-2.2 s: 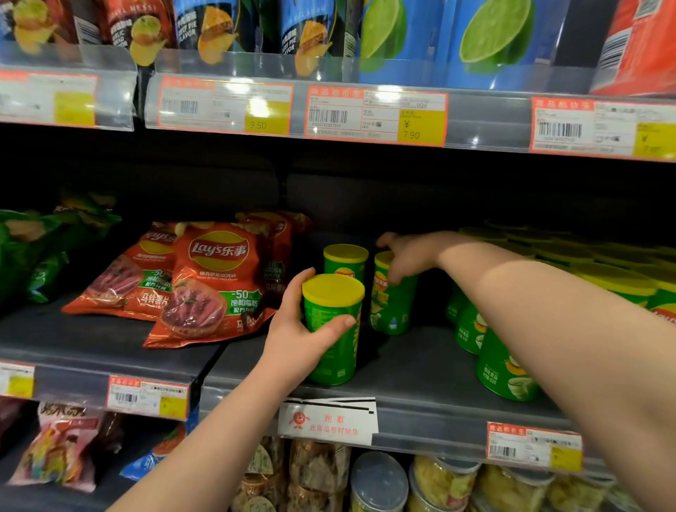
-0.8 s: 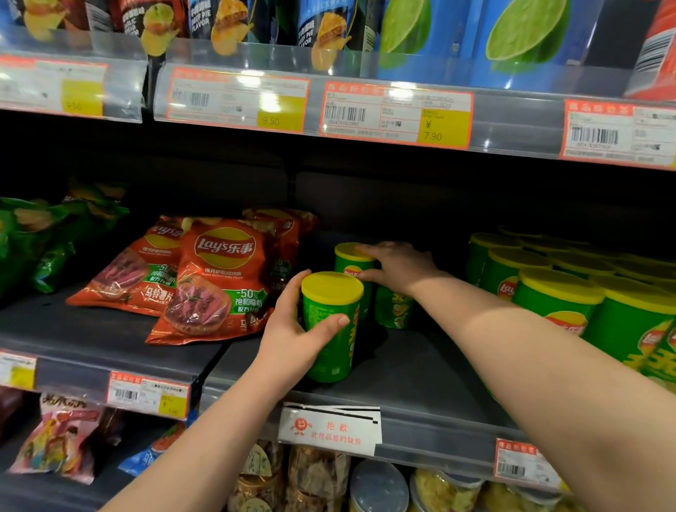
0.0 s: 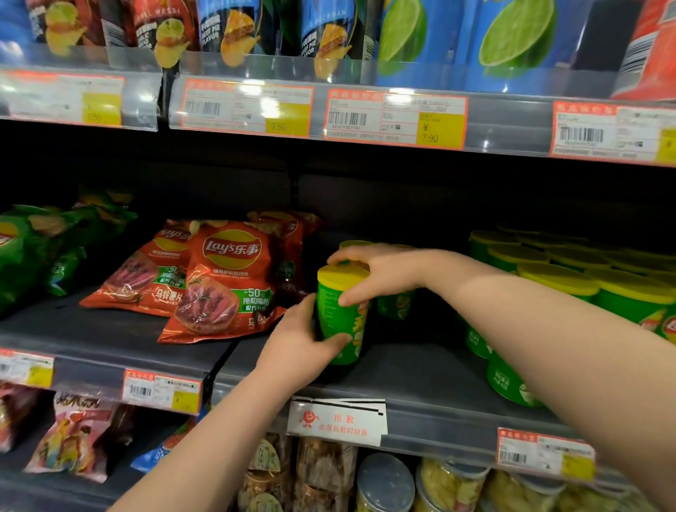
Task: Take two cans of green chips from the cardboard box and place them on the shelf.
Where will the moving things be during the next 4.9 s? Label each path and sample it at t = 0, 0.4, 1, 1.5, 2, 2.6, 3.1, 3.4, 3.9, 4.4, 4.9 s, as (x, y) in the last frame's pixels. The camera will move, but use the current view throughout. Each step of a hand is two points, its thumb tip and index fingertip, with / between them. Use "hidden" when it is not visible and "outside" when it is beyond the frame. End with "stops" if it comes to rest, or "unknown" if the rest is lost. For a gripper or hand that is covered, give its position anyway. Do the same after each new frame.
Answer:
green chips can: (343, 314) (349, 299) (353, 295) (353, 276) stops
left hand: (354, 333)/(334, 292) (328, 347)/(310, 355) (327, 343)/(312, 351) outside outside outside outside outside outside outside outside
right hand: (336, 298)/(325, 258) (333, 282)/(356, 244) (348, 291)/(371, 260) (403, 480)/(404, 438) outside outside outside outside outside outside outside

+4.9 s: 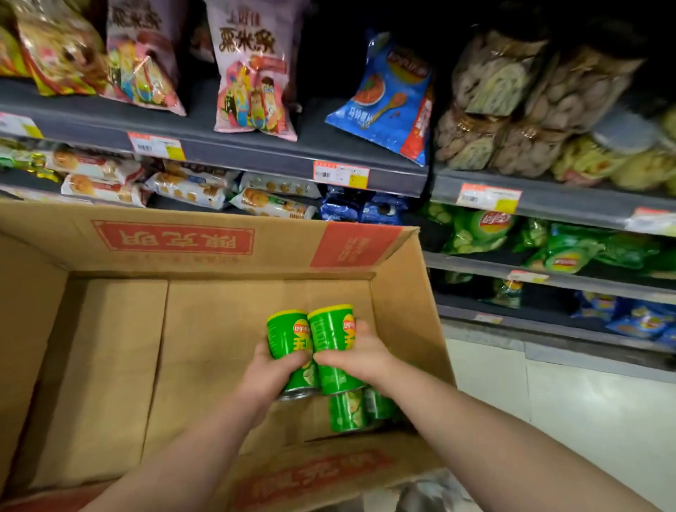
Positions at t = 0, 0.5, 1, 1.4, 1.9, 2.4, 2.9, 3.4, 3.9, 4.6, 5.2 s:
green chips can: (292, 352) (507, 339) outside outside outside outside outside outside stops
green chips can: (337, 348) (574, 342) outside outside outside outside outside outside outside outside outside
left hand: (316, 356)/(291, 343) (568, 353)/(492, 315) outside outside outside outside outside outside outside outside (652, 425)/(590, 373)
right hand: (314, 354)/(343, 327) (570, 349)/(570, 283) outside outside outside outside outside outside outside outside outside

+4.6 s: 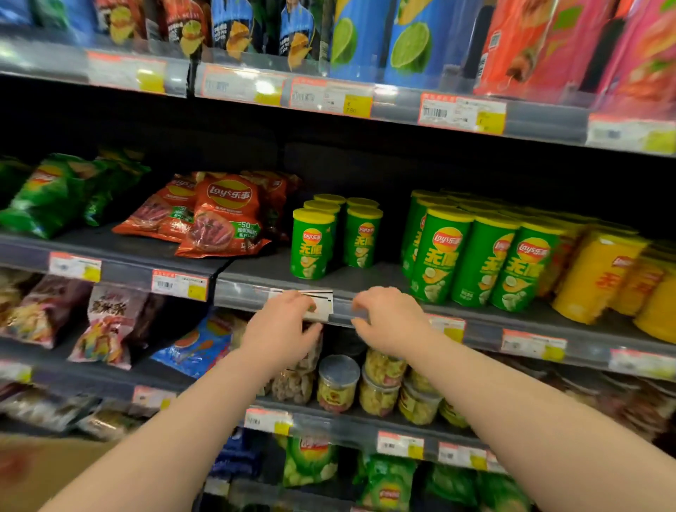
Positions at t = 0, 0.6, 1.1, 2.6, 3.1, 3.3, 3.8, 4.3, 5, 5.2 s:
green chips can: hidden outside outside outside outside outside (255, 353) (286, 285) (287, 272) (283, 268)
green chips can: hidden hidden outside outside outside outside (293, 349) (365, 247) (362, 254) (363, 254)
left hand: (321, 320)/(313, 303) outside outside outside outside outside/(132, 502) (259, 355)/(250, 337) (303, 279)/(287, 269) (303, 265)/(289, 252) (299, 261)/(286, 249)
right hand: (352, 313)/(352, 302) outside outside outside outside (154, 509)/(201, 486) (266, 336)/(295, 325) (350, 243)/(377, 223) (346, 260)/(385, 234) (351, 262)/(385, 236)

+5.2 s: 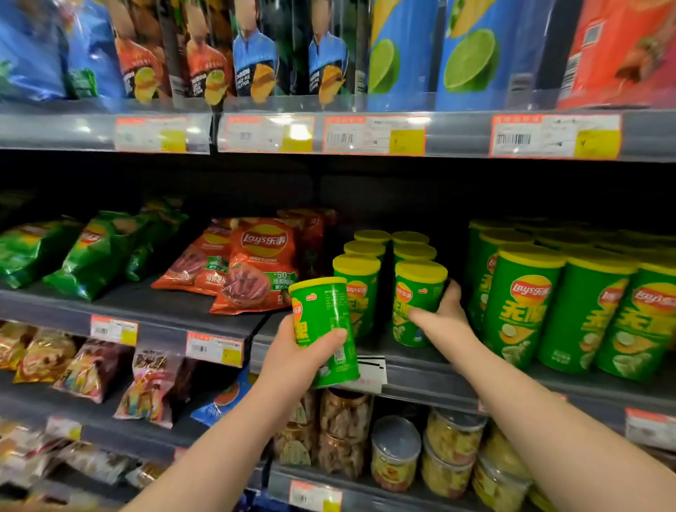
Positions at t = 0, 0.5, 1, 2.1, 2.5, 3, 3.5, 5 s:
green chips can: (358, 290) (358, 290) (358, 290) (353, 285) (355, 283) (350, 279) stops
green chips can: (324, 331) (313, 337) (309, 337) (283, 343) (284, 339) (315, 326) (311, 332) (373, 309)
green chips can: (417, 303) (415, 300) (417, 295) (414, 292) (414, 292) (416, 294) (401, 291) (415, 271)
left hand: (342, 327)/(326, 309) (325, 331)/(311, 314) (319, 332)/(306, 315) (286, 339)/(275, 323) (287, 333)/(275, 320) (321, 320)/(308, 305) (319, 326)/(305, 310) (358, 357)/(339, 333)
right hand: (403, 313)/(441, 279) (393, 316)/(426, 294) (396, 309)/(440, 286) (341, 300)/(364, 308) (346, 301)/(370, 302) (394, 315)/(434, 295) (385, 311)/(408, 285) (358, 297)/(368, 259)

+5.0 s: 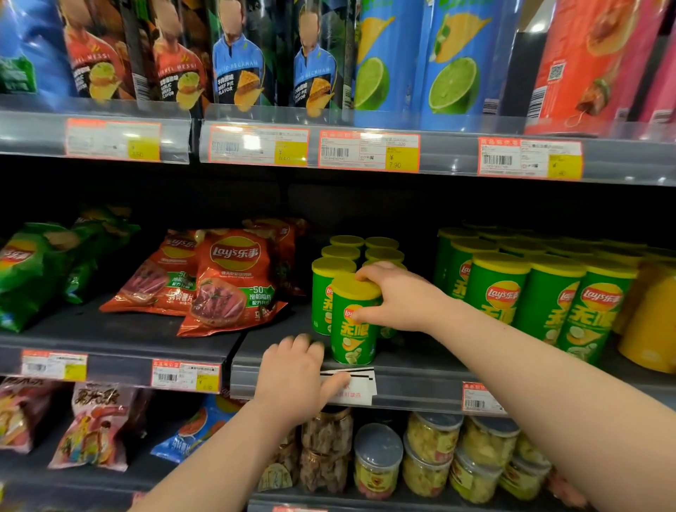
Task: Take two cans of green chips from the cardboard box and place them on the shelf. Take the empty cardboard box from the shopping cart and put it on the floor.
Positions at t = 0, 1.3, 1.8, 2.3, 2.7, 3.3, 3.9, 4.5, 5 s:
left hand: (350, 371)/(322, 346) outside outside outside outside outside outside outside outside
right hand: (347, 310)/(351, 270) outside outside outside outside outside outside outside unknown

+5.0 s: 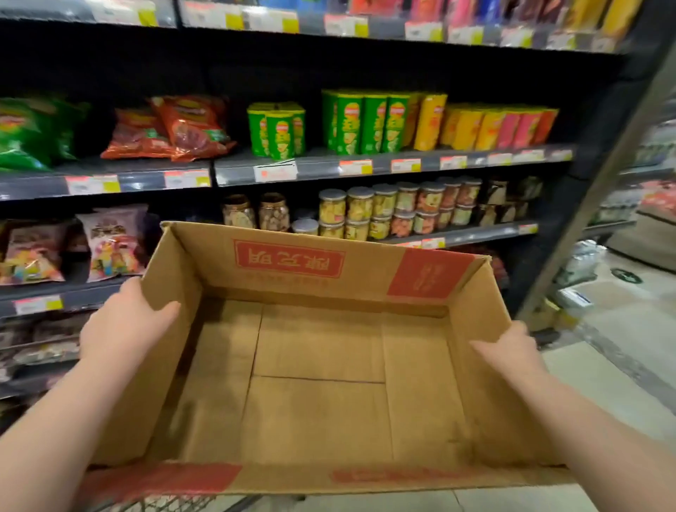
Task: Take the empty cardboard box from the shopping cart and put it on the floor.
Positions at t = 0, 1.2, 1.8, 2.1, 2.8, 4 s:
cardboard box: (320, 375) (611, 371) outside outside outside (657, 431)
left hand: (176, 300)/(141, 291) (530, 271)/(509, 255) (635, 277)/(614, 261) (661, 279)/(638, 265) (670, 291)/(653, 279) (614, 373)/(602, 358)
right hand: (470, 341)/(509, 333) outside outside outside outside outside

